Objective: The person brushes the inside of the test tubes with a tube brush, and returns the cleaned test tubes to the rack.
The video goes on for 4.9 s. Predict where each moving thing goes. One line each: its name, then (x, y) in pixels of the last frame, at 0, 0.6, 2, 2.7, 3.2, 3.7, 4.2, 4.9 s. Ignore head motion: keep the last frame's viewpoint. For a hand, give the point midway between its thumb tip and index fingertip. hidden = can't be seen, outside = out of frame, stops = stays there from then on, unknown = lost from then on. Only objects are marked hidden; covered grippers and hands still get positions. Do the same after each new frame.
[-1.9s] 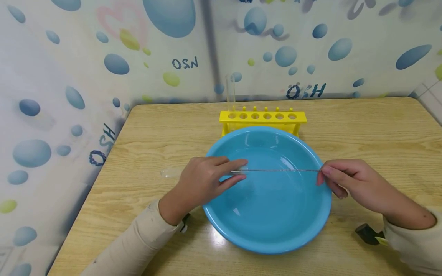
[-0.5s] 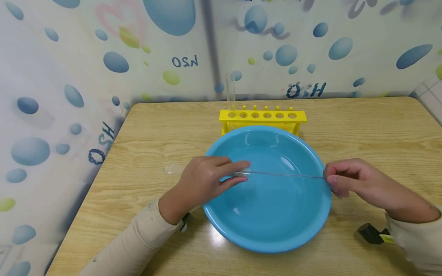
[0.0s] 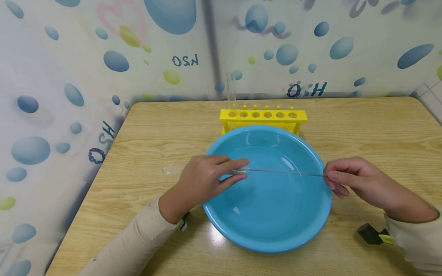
right hand: (327, 180) (327, 186) (327, 193) (326, 194) (327, 195) (325, 196) (321, 189) (319, 185)

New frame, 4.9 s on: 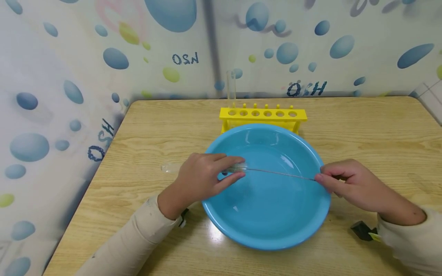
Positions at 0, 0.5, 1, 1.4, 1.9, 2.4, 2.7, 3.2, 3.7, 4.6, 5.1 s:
wire-handled tube brush: (265, 171) (264, 170) (264, 169) (264, 169) (264, 168) (264, 168) (264, 168) (264, 167) (263, 166) stops

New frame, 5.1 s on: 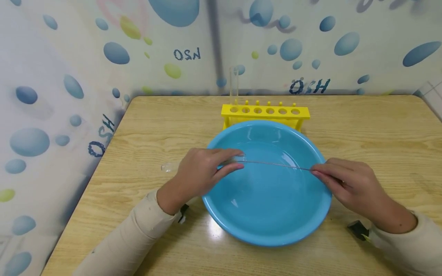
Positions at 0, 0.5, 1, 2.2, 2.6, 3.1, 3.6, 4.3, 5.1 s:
clear glass test tube: (202, 164) (204, 164) (206, 164) (210, 166) (209, 166) (208, 167) (207, 167) (207, 167) (194, 169)
wire-handled tube brush: (263, 163) (266, 163) (267, 167) (271, 173) (273, 172) (276, 171) (277, 173) (275, 169) (274, 169)
left hand: (239, 163) (241, 167) (243, 169) (246, 173) (245, 171) (243, 170) (242, 170) (241, 169) (231, 171)
right hand: (309, 173) (320, 171) (321, 173) (324, 182) (331, 183) (339, 182) (341, 186) (336, 181) (332, 180)

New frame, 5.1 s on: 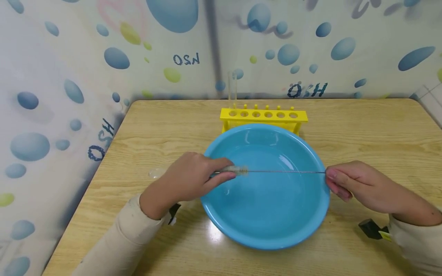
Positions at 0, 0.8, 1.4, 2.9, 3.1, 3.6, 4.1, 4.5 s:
clear glass test tube: (193, 172) (195, 164) (194, 158) (185, 158) (184, 156) (184, 154) (181, 158) (172, 147)
wire-handled tube brush: (272, 172) (275, 167) (278, 162) (282, 158) (281, 157) (284, 155) (287, 158) (291, 160)
left hand: (230, 174) (227, 171) (226, 163) (212, 164) (212, 161) (213, 159) (209, 166) (190, 147)
right hand: (330, 183) (338, 178) (341, 173) (349, 168) (348, 168) (352, 166) (358, 164) (354, 164)

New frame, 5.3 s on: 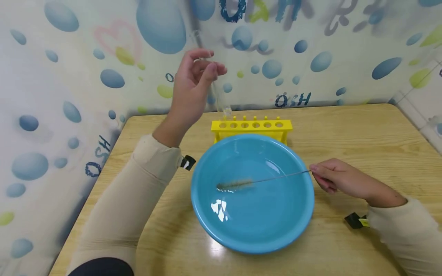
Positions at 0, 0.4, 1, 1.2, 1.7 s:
clear glass test tube: (210, 74) (222, 84) (226, 91) (228, 91) (231, 94)
left hand: (213, 61) (224, 73) (227, 81) (229, 82) (232, 83)

